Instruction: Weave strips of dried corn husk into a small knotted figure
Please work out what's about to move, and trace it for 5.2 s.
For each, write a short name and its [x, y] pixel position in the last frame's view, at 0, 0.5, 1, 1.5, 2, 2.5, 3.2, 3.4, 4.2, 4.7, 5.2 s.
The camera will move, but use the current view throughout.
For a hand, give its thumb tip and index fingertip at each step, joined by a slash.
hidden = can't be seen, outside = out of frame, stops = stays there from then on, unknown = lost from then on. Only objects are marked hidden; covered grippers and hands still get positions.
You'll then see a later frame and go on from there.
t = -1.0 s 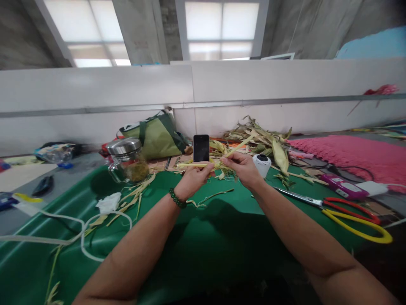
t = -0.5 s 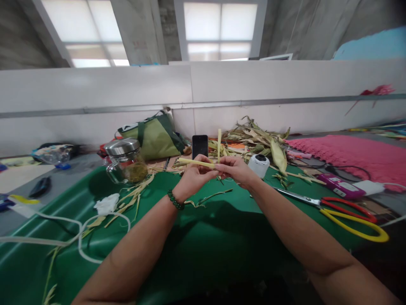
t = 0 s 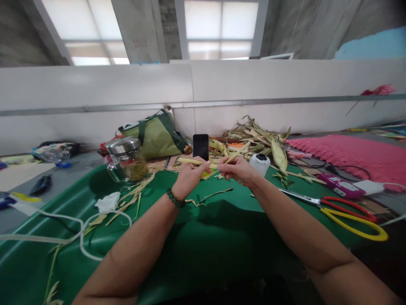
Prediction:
woven corn husk strips: [214, 166] [218, 168] [218, 170] [213, 168] [205, 160] [215, 167] [213, 166] [213, 166] [223, 163] [218, 180] [211, 174]
left hand: [212, 162]/[210, 173] [223, 175]/[215, 168] [218, 180]/[220, 165] [223, 168]/[220, 170] [213, 157]/[209, 158] [222, 167]/[219, 167] [219, 163]/[214, 164] [220, 163]/[214, 166] [198, 151]/[196, 150] [211, 163]/[210, 174] [218, 179]/[217, 173]
right hand: [215, 168]/[219, 168] [216, 173]/[216, 170] [218, 175]/[217, 171] [215, 171]/[218, 163] [210, 170]/[214, 152] [215, 161]/[220, 166] [214, 167]/[215, 163] [213, 169]/[214, 165] [221, 170]/[221, 164] [222, 188]/[215, 179] [227, 153]/[219, 154]

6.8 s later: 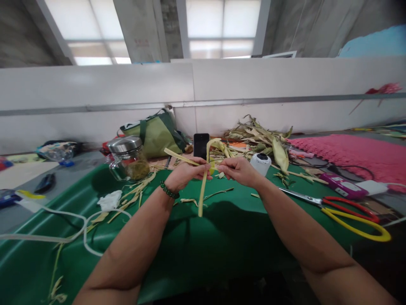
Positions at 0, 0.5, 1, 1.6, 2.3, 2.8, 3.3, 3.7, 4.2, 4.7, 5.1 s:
left hand: [217, 167]/[210, 168] [214, 163]/[210, 165] [217, 165]/[213, 165] [211, 162]/[205, 165] [215, 173]/[212, 167] [220, 163]/[219, 158] [216, 171]/[217, 177] [214, 158]/[213, 164] [220, 161]/[222, 157] [219, 164]/[217, 161] [220, 166]/[220, 165]
right hand: [217, 168]/[223, 176] [219, 166]/[224, 176] [214, 168]/[220, 178] [216, 169]/[220, 178] [214, 178]/[215, 179] [216, 165]/[212, 170] [213, 170]/[214, 162] [218, 164]/[220, 165] [215, 166]/[214, 169] [206, 176]/[205, 178] [216, 164]/[218, 169]

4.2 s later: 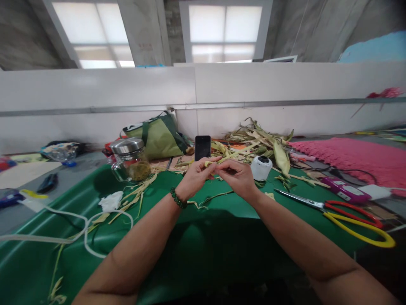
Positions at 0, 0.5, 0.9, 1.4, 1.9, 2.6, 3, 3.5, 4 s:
left hand: [221, 164]/[223, 160] [220, 167]/[218, 163] [221, 168]/[220, 167] [223, 172]/[222, 166] [216, 170]/[216, 164] [219, 163]/[216, 171] [222, 167]/[216, 173] [218, 163]/[213, 170] [217, 162]/[213, 165]
right hand: [216, 169]/[215, 172] [207, 178]/[205, 180] [217, 167]/[219, 172] [219, 164]/[223, 174] [215, 174]/[212, 179] [213, 171]/[218, 168] [224, 159]/[220, 162] [213, 170]/[216, 166] [227, 156]/[230, 149]

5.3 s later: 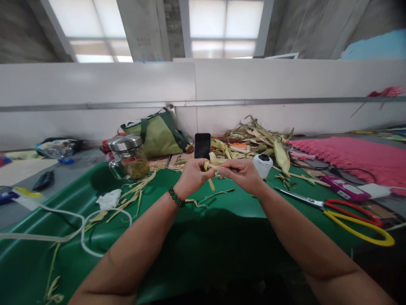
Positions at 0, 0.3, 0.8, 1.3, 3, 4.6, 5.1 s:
woven corn husk strips: [209, 166] [210, 168] [213, 169] [213, 165] [222, 169] [216, 166] [222, 164]
left hand: [216, 170]/[212, 175] [214, 173]/[210, 177] [221, 175]/[219, 175] [225, 170]/[218, 171] [228, 181]/[220, 185] [230, 180]/[218, 168] [215, 161]/[213, 172]
right hand: [218, 169]/[216, 173] [218, 173]/[222, 178] [215, 168]/[219, 170] [219, 166]/[216, 158] [229, 154]/[234, 162] [214, 167]/[218, 169] [220, 166]/[222, 164]

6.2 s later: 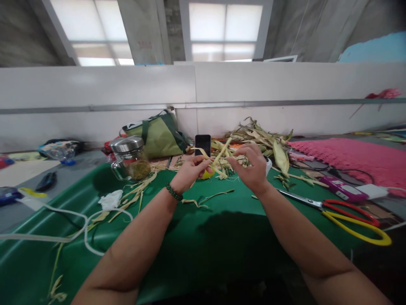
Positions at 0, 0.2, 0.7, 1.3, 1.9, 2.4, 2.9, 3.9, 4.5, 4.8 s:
left hand: [215, 163]/[213, 167] [218, 163]/[212, 163] [214, 167]/[210, 169] [216, 173]/[216, 167] [219, 170]/[215, 169] [217, 163]/[213, 161] [220, 165]/[216, 163] [220, 167]/[215, 171] [218, 165]/[217, 168] [215, 167]/[213, 165]
right hand: [223, 161]/[225, 156] [215, 169]/[220, 176] [220, 171]/[228, 180] [217, 171]/[222, 179] [215, 170]/[214, 169] [215, 172]/[221, 180] [209, 172]/[219, 187] [217, 161]/[221, 174] [218, 161]/[219, 173] [224, 157]/[225, 159]

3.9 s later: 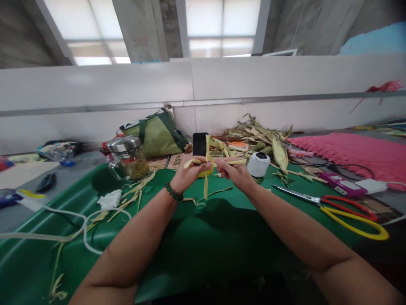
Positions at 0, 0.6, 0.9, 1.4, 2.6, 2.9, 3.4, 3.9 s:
woven corn husk strips: [208, 163] [206, 164] [205, 165] [215, 170] [216, 159] [208, 158] [200, 156] [208, 163]
left hand: [216, 165]/[212, 169] [215, 164]/[214, 166] [211, 165]/[211, 164] [219, 175]/[217, 176] [215, 164]/[215, 155] [211, 157]/[212, 158] [206, 157]/[207, 157] [211, 165]/[209, 167]
right hand: [214, 159]/[218, 172] [215, 159]/[216, 171] [221, 155]/[223, 157] [217, 161]/[219, 167] [214, 162]/[214, 165] [213, 164]/[214, 166] [198, 154]/[204, 158] [203, 156]/[210, 162]

